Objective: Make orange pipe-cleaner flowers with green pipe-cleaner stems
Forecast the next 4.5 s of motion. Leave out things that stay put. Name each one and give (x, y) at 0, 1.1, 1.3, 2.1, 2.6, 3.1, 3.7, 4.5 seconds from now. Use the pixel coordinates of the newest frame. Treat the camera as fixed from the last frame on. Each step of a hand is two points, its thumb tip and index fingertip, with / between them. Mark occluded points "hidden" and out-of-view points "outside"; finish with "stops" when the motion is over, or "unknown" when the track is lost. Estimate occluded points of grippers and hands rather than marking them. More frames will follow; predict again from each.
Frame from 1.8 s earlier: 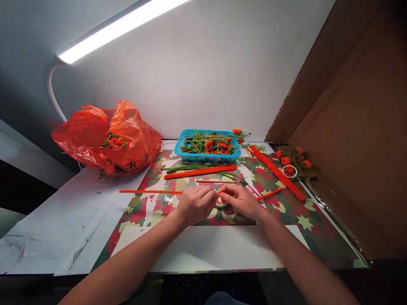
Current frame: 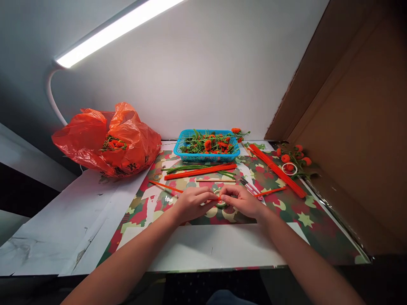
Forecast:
left hand: (216, 201)/(217, 201) (215, 196)/(217, 195) (215, 194)/(215, 194) (218, 200)/(213, 206) (214, 201)/(218, 200) (211, 197)/(212, 201) (209, 202)/(210, 207) (214, 196)/(211, 200)

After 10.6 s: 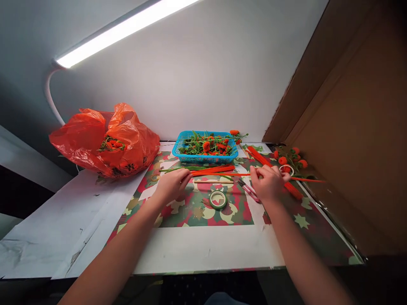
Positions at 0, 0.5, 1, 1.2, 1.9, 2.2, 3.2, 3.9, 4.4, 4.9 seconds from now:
long orange pipe cleaner: (245, 175) (269, 184) (269, 182) (270, 182) (266, 178) (268, 178) (273, 178) (273, 179) (273, 185) (271, 188)
thin wooden stick: (213, 182) (213, 182) (213, 182) (213, 181) (208, 167) (211, 168) (227, 200) (220, 194) (226, 183) (228, 180)
left hand: (191, 175)/(189, 181) (188, 175)/(187, 179) (199, 182)/(205, 182) (201, 184)/(203, 183) (201, 179)/(197, 179) (204, 179)/(199, 181) (208, 196)/(202, 197) (210, 194)/(208, 197) (208, 188)/(208, 191) (210, 185)/(204, 189)
right hand: (254, 168)/(255, 179) (237, 175)/(235, 170) (218, 188)/(213, 191) (217, 190)/(211, 190) (222, 184)/(219, 191) (220, 186)/(220, 194) (221, 189)/(221, 195) (221, 193)/(222, 202) (218, 196)/(216, 203) (217, 197)/(212, 202)

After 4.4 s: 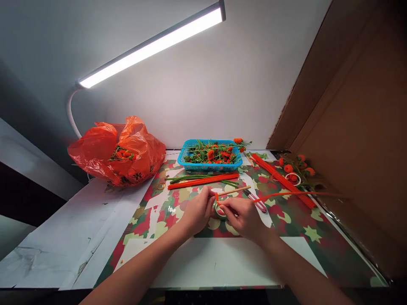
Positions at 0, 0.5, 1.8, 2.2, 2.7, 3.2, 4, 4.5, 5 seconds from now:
long orange pipe cleaner: (280, 194) (277, 198) (280, 206) (283, 202) (283, 201) (283, 203) (281, 206) (278, 202) (278, 197)
thin wooden stick: (231, 191) (233, 189) (225, 203) (233, 195) (233, 191) (238, 196) (229, 219) (224, 212) (227, 204)
left hand: (213, 197)/(213, 200) (215, 194)/(209, 198) (216, 205)/(215, 208) (217, 201)/(215, 207) (218, 196)/(216, 204) (218, 199)/(213, 209) (216, 213)/(213, 223) (216, 206)/(208, 217) (217, 203)/(212, 216)
right hand: (223, 206)/(221, 213) (222, 207)/(218, 212) (225, 204)/(225, 212) (225, 203)/(222, 207) (224, 202)/(218, 201) (225, 205)/(223, 205) (223, 213)/(219, 217) (222, 206)/(221, 209) (225, 199)/(225, 202)

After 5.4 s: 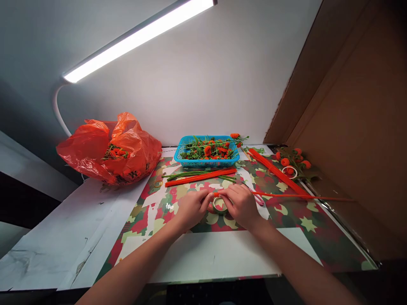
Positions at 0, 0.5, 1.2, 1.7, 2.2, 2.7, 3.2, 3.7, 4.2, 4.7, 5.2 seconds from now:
long orange pipe cleaner: (273, 196) (271, 196) (273, 199) (271, 191) (267, 188) (265, 186) (264, 188) (263, 189) (263, 184) stops
thin wooden stick: (226, 191) (224, 180) (230, 203) (221, 214) (220, 210) (220, 200) (224, 189) (225, 187) (230, 206) (220, 208) (222, 207)
left hand: (212, 194)/(206, 205) (207, 185)/(209, 197) (212, 192)/(199, 204) (213, 198)/(198, 207) (212, 196)/(199, 205) (213, 192)/(202, 203) (209, 185)/(201, 200) (209, 184)/(199, 199) (212, 192)/(197, 203) (213, 194)/(199, 206) (212, 200)/(204, 211)
right hand: (222, 193)/(219, 196) (222, 196)/(216, 195) (218, 203)/(221, 211) (221, 201)/(222, 208) (220, 200)/(221, 205) (221, 200)/(221, 204) (219, 197)/(215, 197) (218, 199)/(211, 196) (217, 199)/(219, 207) (220, 196)/(223, 202) (221, 197)/(224, 203)

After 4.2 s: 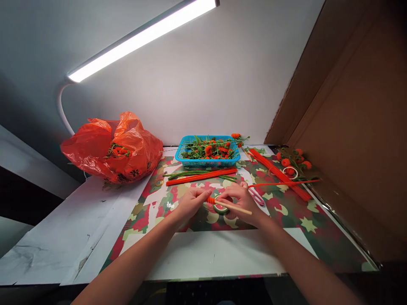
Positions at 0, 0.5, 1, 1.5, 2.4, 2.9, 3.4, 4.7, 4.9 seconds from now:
long orange pipe cleaner: (263, 184) (264, 184) (264, 182) (263, 181) (262, 183) (260, 182) (260, 184) (259, 192) (261, 195)
thin wooden stick: (230, 206) (221, 208) (222, 207) (222, 199) (226, 188) (227, 208) (225, 215) (219, 194) (220, 191)
left hand: (212, 191)/(197, 202) (213, 193)/(199, 205) (212, 199)/(204, 210) (215, 197)/(208, 210) (212, 186)/(202, 200) (214, 193)/(198, 205) (214, 199)/(198, 206) (209, 185)/(199, 200) (207, 183)/(199, 198)
right hand: (217, 199)/(219, 206) (220, 196)/(223, 202) (221, 196)/(224, 202) (222, 196)/(225, 202) (219, 197)/(215, 195) (216, 202)/(215, 208) (215, 202)/(219, 209) (216, 198)/(215, 202) (216, 199)/(214, 196)

